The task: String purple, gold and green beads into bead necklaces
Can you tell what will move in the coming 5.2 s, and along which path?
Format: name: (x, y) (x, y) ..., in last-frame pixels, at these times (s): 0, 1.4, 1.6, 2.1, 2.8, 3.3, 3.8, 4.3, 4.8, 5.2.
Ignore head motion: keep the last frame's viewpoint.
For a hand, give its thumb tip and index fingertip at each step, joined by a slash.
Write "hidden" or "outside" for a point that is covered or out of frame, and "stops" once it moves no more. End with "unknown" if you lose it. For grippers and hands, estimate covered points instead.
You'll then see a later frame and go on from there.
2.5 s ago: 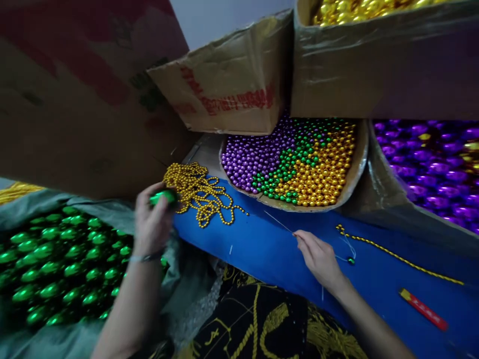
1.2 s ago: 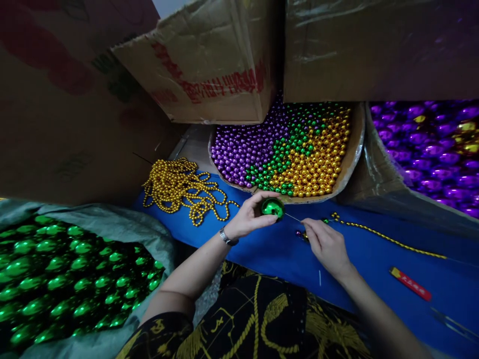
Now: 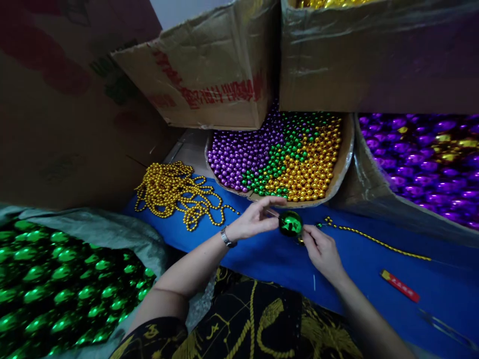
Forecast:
long needle with thread: (277, 213) (297, 204) (313, 229) (316, 225) (319, 218) (311, 215) (297, 215) (297, 216) (294, 207) (301, 208)
large green bead: (290, 224) (312, 215) (303, 220) (297, 241) (308, 239) stops
large purple bead: hidden hidden hidden hidden hidden (287, 184) (279, 194) (283, 201) (300, 215) (311, 222)
left hand: (282, 219)/(286, 201) (296, 187)/(295, 184) (299, 207)/(296, 199) (317, 224)/(321, 225) (400, 168)/(409, 159) (292, 189)/(291, 176) (286, 205)/(289, 185) (286, 210)/(286, 187) (290, 186)/(291, 183) (286, 189)/(287, 191)
right hand: (304, 232)/(298, 231) (325, 232)/(320, 229) (317, 235)/(312, 233) (312, 239)/(303, 230) (333, 239)/(322, 233) (325, 239)/(317, 230) (312, 236)/(305, 226) (311, 234)/(304, 227) (311, 234)/(305, 227) (319, 236)/(313, 231)

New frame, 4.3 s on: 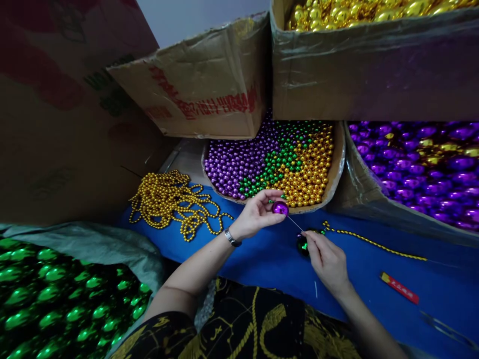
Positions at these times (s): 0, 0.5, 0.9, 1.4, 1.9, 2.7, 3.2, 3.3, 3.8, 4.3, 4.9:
long needle with thread: (295, 222) (291, 214) (299, 214) (302, 215) (292, 214) (292, 226) (311, 194) (301, 194) hidden (405, 265) (353, 246)
large green bead: (303, 245) (303, 245) (303, 245) (303, 245) (303, 245) (303, 245) (303, 245) (310, 245) (297, 231) (292, 234) (296, 235)
large purple bead: (280, 208) (297, 221) (308, 228) (310, 228) (302, 227) (296, 231) (324, 226) (315, 226) hidden (393, 299) (353, 278)
small green bead: hidden hidden hidden hidden (279, 195) (288, 222) (318, 210) (309, 209) hidden (399, 280) (355, 263)
large gold bead: hidden hidden hidden hidden hidden (314, 235) (316, 242) (317, 244) (309, 233) (310, 223) (310, 223)
left hand: (284, 218)/(282, 195) (286, 194)/(287, 190) (282, 195)/(284, 197) (287, 192)/(291, 187) (279, 193)/(277, 190) (287, 215)/(286, 215) (311, 262)/(301, 228) (319, 261)/(308, 226) (302, 239)/(304, 220) (284, 253)/(298, 232) (286, 273)/(291, 256)
right hand: (310, 240)/(302, 233) (310, 240)/(303, 234) (317, 242)/(311, 237) (318, 242)/(312, 236) (310, 241)/(304, 235) (304, 242)/(299, 240) (330, 246)/(316, 238) (323, 247)/(309, 239) outside/(469, 347) (387, 325)/(367, 307) (356, 302)/(339, 287)

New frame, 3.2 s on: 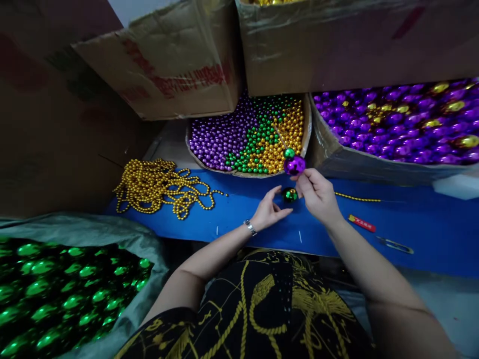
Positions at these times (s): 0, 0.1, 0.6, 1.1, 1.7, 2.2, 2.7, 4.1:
long needle with thread: (282, 142) (274, 139) outside (346, 170) (317, 178) (366, 171) (373, 170) (287, 184)
large green bead: (289, 195) (292, 201) (280, 192) (277, 195) (279, 194) (285, 198) (278, 191) (280, 191)
large purple bead: (295, 166) (288, 164) (412, 154) (341, 197) (320, 202) (349, 209) (348, 207) (292, 199)
small green bead: (289, 154) (281, 151) (442, 116) (343, 182) (320, 190) (355, 193) (357, 192) (289, 191)
large gold bead: (297, 199) (298, 201) (291, 195) (291, 187) stops
left hand: (293, 210)/(283, 187) (299, 209)/(289, 185) (284, 197)/(285, 181) (271, 212)/(281, 192) (274, 226)/(277, 212) (289, 228)/(293, 206) (281, 201)/(288, 195) (242, 155)/(243, 149)
right hand: (300, 177)/(291, 179) (294, 176)/(285, 178) (389, 176)/(366, 181) (338, 213)/(328, 212) (322, 215)/(312, 214) (339, 222)/(328, 220) (339, 223)/(328, 222) (293, 206)/(289, 212)

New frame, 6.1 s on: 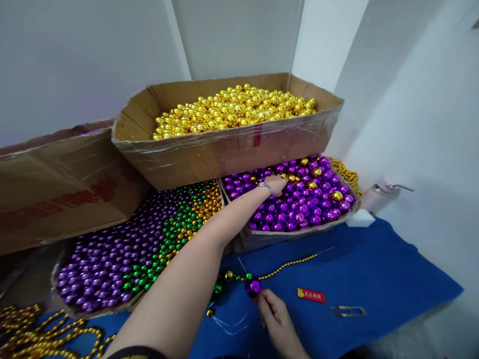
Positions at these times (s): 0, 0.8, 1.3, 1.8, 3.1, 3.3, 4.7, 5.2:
long needle with thread: (244, 269) (210, 262) (198, 270) (199, 267) (201, 281) (205, 281) hidden hidden
large purple bead: (253, 287) (221, 279) (209, 284) (212, 280) (211, 290) (215, 288) (228, 296) (225, 297)
small green bead: (249, 276) (213, 267) (201, 274) (203, 271) (202, 283) (207, 282) hidden hidden
large gold bead: hidden (184, 242) (164, 259) (161, 265) (170, 283) (173, 282) (226, 276) (220, 278)
left hand: (279, 194)/(284, 186) (179, 237)/(189, 234) (162, 259)/(173, 242) (164, 273)/(168, 252) (172, 293)/(178, 269) (177, 292)/(180, 270) (171, 263)/(178, 259) (174, 265)/(179, 258)
right hand: (258, 296)/(254, 306) (228, 292)/(225, 291) (216, 298)/(214, 298) (221, 293)/(217, 289) (216, 299)/(216, 301) (216, 299)/(219, 296) (227, 305)/(226, 306) (223, 302)/(224, 305)

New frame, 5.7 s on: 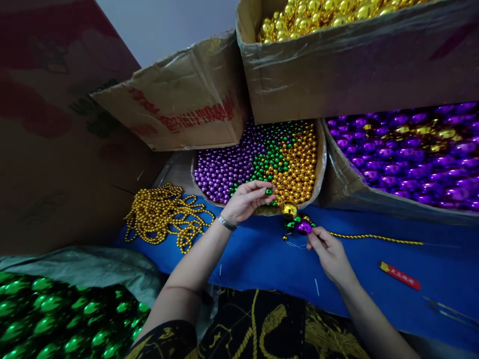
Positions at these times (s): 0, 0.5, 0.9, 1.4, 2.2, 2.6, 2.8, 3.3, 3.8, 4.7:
long needle with thread: (295, 217) (297, 217) (297, 216) (293, 218) (283, 226) (286, 229) (285, 229) (290, 240) (281, 249) (320, 233)
large purple bead: (304, 228) (306, 227) (306, 227) (301, 228) (293, 238) (297, 243) (297, 245) (304, 251) (304, 270) hidden
small green bead: (297, 219) (299, 219) (300, 219) (296, 221) (286, 228) (288, 230) (288, 231) (291, 237) hidden hidden
large gold bead: (289, 210) (292, 210) (291, 210) (287, 211) (276, 220) (277, 223) (277, 224) (281, 233) (297, 262) (298, 280)
small purple bead: hidden hidden hidden hidden (248, 203) (262, 213) (265, 215) (272, 228) hidden hidden
left hand: (268, 190)/(271, 186) (263, 182)/(267, 170) (239, 181)/(243, 179) (236, 203)/(240, 203) (244, 200)/(249, 196) (262, 213)/(263, 206) (264, 215)/(266, 209) (274, 227)/(274, 218) (293, 253)/(294, 252) (318, 293)/(321, 272)
right hand: (309, 235)/(306, 238) (311, 234)/(308, 239) (310, 235)/(308, 237) (306, 235)/(304, 239) (301, 245)/(297, 245) (306, 250)/(301, 249) (307, 252)/(301, 250) (314, 256)/(309, 251) (315, 260)/(308, 250) (322, 268)/(314, 266)

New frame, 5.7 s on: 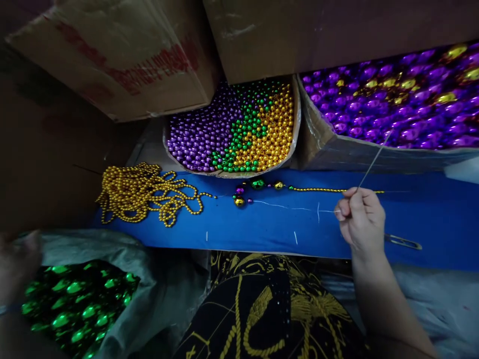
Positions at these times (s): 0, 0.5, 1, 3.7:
long needle with thread: (374, 163) (323, 169) (262, 201) (272, 197)
right hand: (354, 192)/(346, 195) (319, 198)/(312, 200) (274, 221)/(266, 218) (284, 216)/(278, 215)

